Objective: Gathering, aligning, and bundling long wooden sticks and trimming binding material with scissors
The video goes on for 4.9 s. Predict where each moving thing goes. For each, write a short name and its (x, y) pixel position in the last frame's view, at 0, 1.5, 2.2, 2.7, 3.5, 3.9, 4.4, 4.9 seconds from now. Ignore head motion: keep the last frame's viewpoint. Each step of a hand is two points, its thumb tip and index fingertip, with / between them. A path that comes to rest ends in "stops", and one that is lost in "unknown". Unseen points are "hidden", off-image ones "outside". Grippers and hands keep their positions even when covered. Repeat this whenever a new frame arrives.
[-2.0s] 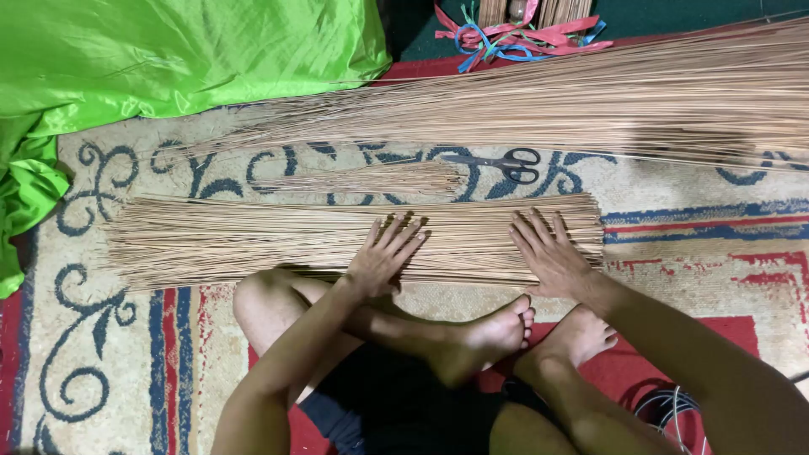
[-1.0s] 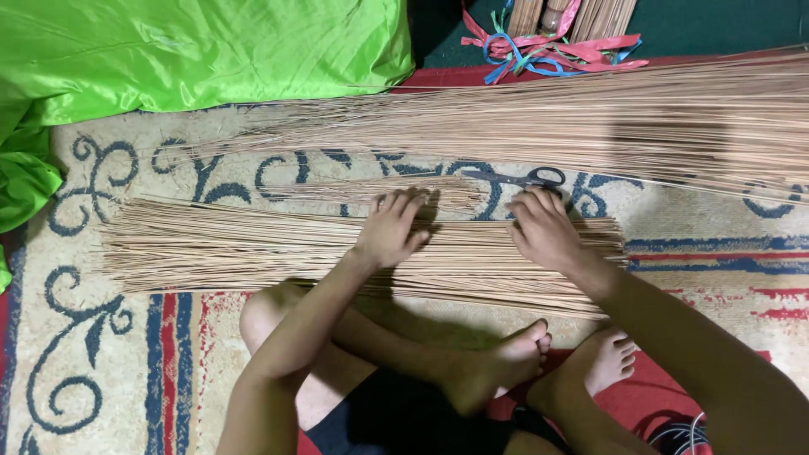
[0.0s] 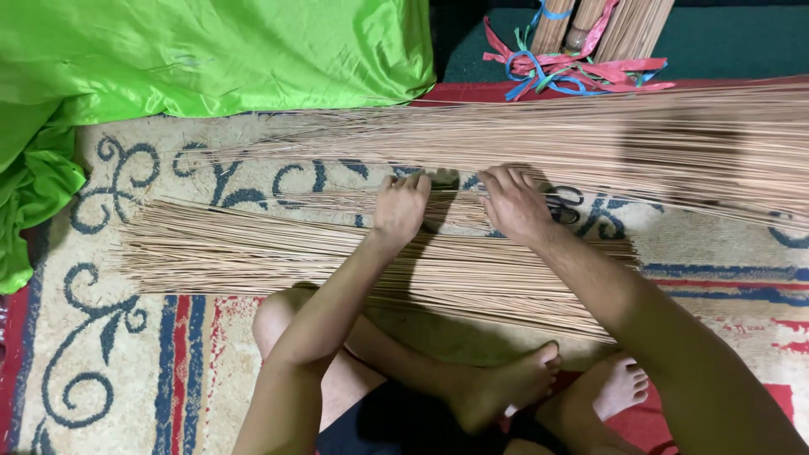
small bunch of long thin sticks: (465, 187) (499, 254) (477, 255) (453, 256) (410, 263) stops
left hand: (417, 197)/(424, 189) (490, 265)/(489, 269) (491, 269)/(488, 272) (498, 280)/(496, 280) (513, 272)/(508, 271) (511, 271)/(508, 271) (502, 261)/(500, 261) (504, 262)/(506, 262)
right hand: (484, 203)/(482, 178) (543, 272)/(540, 266) (547, 276)/(542, 273) (548, 284)/(544, 280) (630, 280)/(627, 276) (625, 279)/(624, 275) (656, 279)/(657, 263) (666, 258)/(678, 245)

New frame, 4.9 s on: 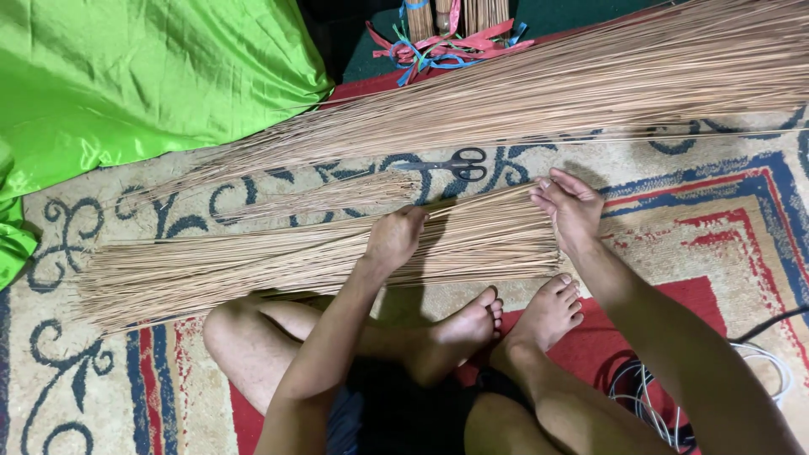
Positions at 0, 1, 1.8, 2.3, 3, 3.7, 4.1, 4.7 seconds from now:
small bunch of long thin sticks: (326, 244) (324, 247) (371, 236) (412, 221) (459, 219) (513, 217) (542, 218) (551, 225)
left hand: (419, 225)/(422, 225) (433, 228)/(435, 232) (412, 231)/(413, 234) (398, 237)/(400, 233) (397, 239)/(399, 235) (409, 239)/(412, 237) (428, 239)/(432, 236) (415, 237)/(422, 235)
right hand: (543, 183)/(552, 170) (532, 182)/(541, 156) (490, 227)/(479, 225) (494, 222)/(491, 222) (502, 221)/(495, 219) (494, 228)/(484, 226) (492, 234)/(484, 232) (444, 236)/(436, 239)

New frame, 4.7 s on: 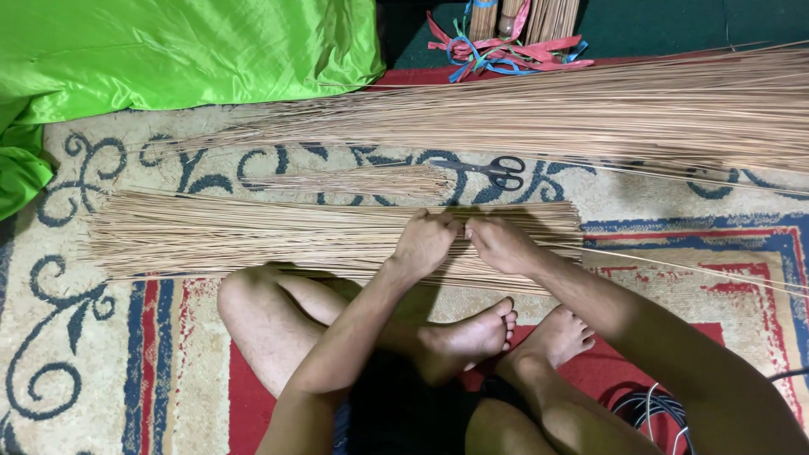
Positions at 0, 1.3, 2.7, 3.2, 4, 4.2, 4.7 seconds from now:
black-handled scissors: (490, 171) (488, 176) (444, 178) (441, 182) (504, 170) (499, 178) (505, 182)
small bunch of long thin sticks: (588, 249) (548, 220) (550, 247) (552, 246) (538, 229) (539, 230) (558, 233)
left hand: (446, 237)/(453, 236) (425, 195)/(426, 185) (430, 198)/(436, 189) (430, 201)/(434, 193) (416, 198)/(418, 188) (412, 197)/(414, 188) (361, 196)/(356, 186)
right hand: (477, 242)/(468, 243) (507, 196)/(509, 182) (457, 195)/(468, 174) (450, 195)/(462, 172) (518, 188)/(524, 175) (526, 185)/(526, 181) (460, 215)/(458, 220)

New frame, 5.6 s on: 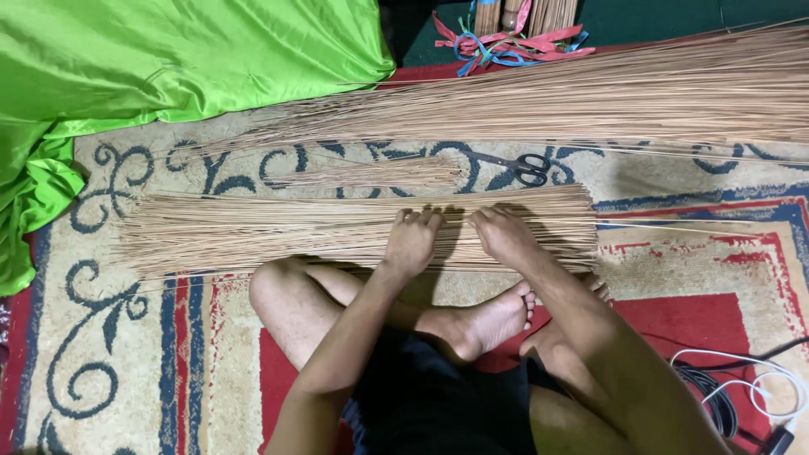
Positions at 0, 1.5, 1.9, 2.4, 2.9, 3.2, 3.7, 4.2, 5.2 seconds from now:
small bunch of long thin sticks: (487, 220) (379, 226) (365, 226) hidden hidden hidden hidden hidden hidden
small bunch of long thin sticks: hidden hidden hidden hidden hidden hidden hidden (422, 135) (447, 147)
left hand: (431, 232)/(438, 227) (439, 230)/(443, 229) (411, 234)/(419, 229) (420, 232)/(421, 228) (348, 174)/(355, 162) (343, 166)/(351, 160) (358, 168)/(362, 167) (366, 141)/(366, 138) (383, 168)/(384, 166)
right hand: (476, 229)/(477, 228) (478, 233)/(479, 231) (506, 229)/(499, 222) (507, 227)/(506, 222) (462, 199)/(455, 190) (433, 189)/(427, 183) (432, 173)/(428, 168) (430, 151)/(427, 143) (417, 162)/(417, 159)

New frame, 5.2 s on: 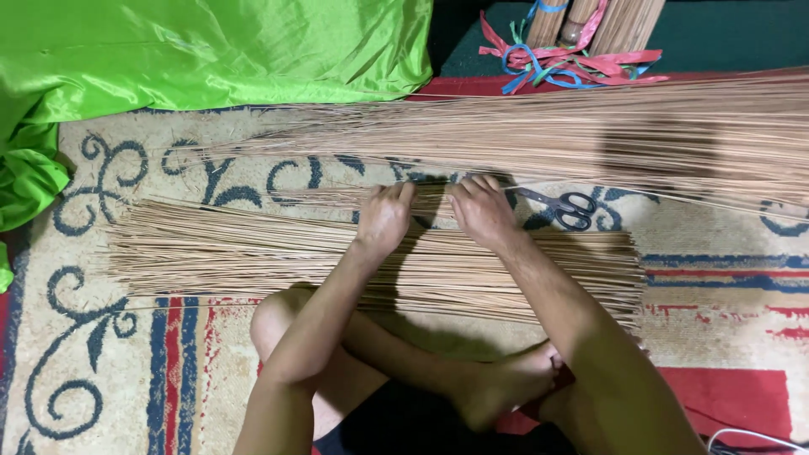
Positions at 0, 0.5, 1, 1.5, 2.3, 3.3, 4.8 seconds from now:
small bunch of long thin sticks: (487, 186) (497, 225) (483, 242) (478, 248) (438, 253) (381, 259) (400, 255)
left hand: (410, 201)/(411, 198) (427, 245)/(426, 244) (410, 252)/(411, 251) (449, 259)/(448, 262) (437, 265)/(435, 264) (480, 276)/(479, 276) (524, 265)/(523, 264)
right hand: (451, 200)/(451, 197) (508, 232)/(510, 228) (531, 250)/(535, 249) (509, 259)/(510, 254) (530, 270)/(532, 266) (493, 278)/(494, 274) (651, 288)/(656, 276)

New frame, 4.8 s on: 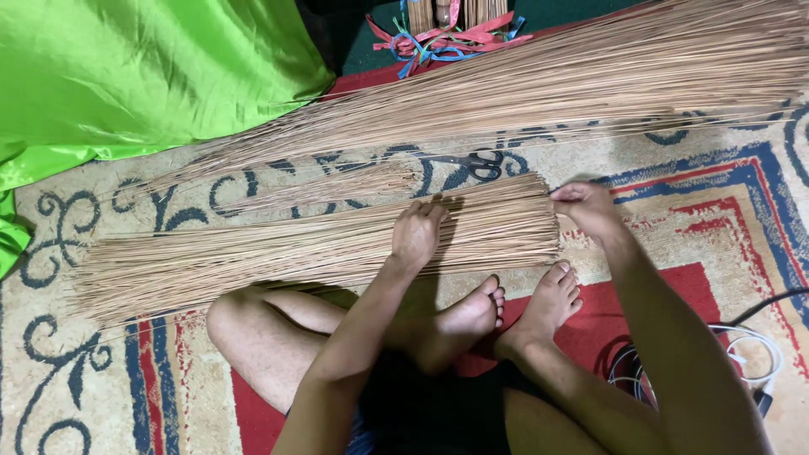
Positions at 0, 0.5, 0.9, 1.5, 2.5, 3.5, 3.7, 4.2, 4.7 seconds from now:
small bunch of long thin sticks: (329, 231) (324, 231) (322, 231) (320, 234) (331, 239) (374, 226) (384, 229) (436, 219) (478, 219)
left hand: (443, 218)/(442, 218) (437, 213)/(437, 211) (436, 212)/(436, 210) (438, 209)/(437, 212) (441, 217)/(440, 221) (392, 236)/(399, 234) (379, 236)/(388, 236) (379, 235)/(383, 232) (401, 234)/(405, 232)
right hand: (548, 209)/(551, 198) (545, 189)/(554, 185) (545, 183)/(556, 179) (543, 179)/(554, 171) (488, 196)/(479, 176) (470, 228)/(462, 225) (473, 231)/(467, 226) (479, 225)/(472, 221) (454, 231)/(449, 230)

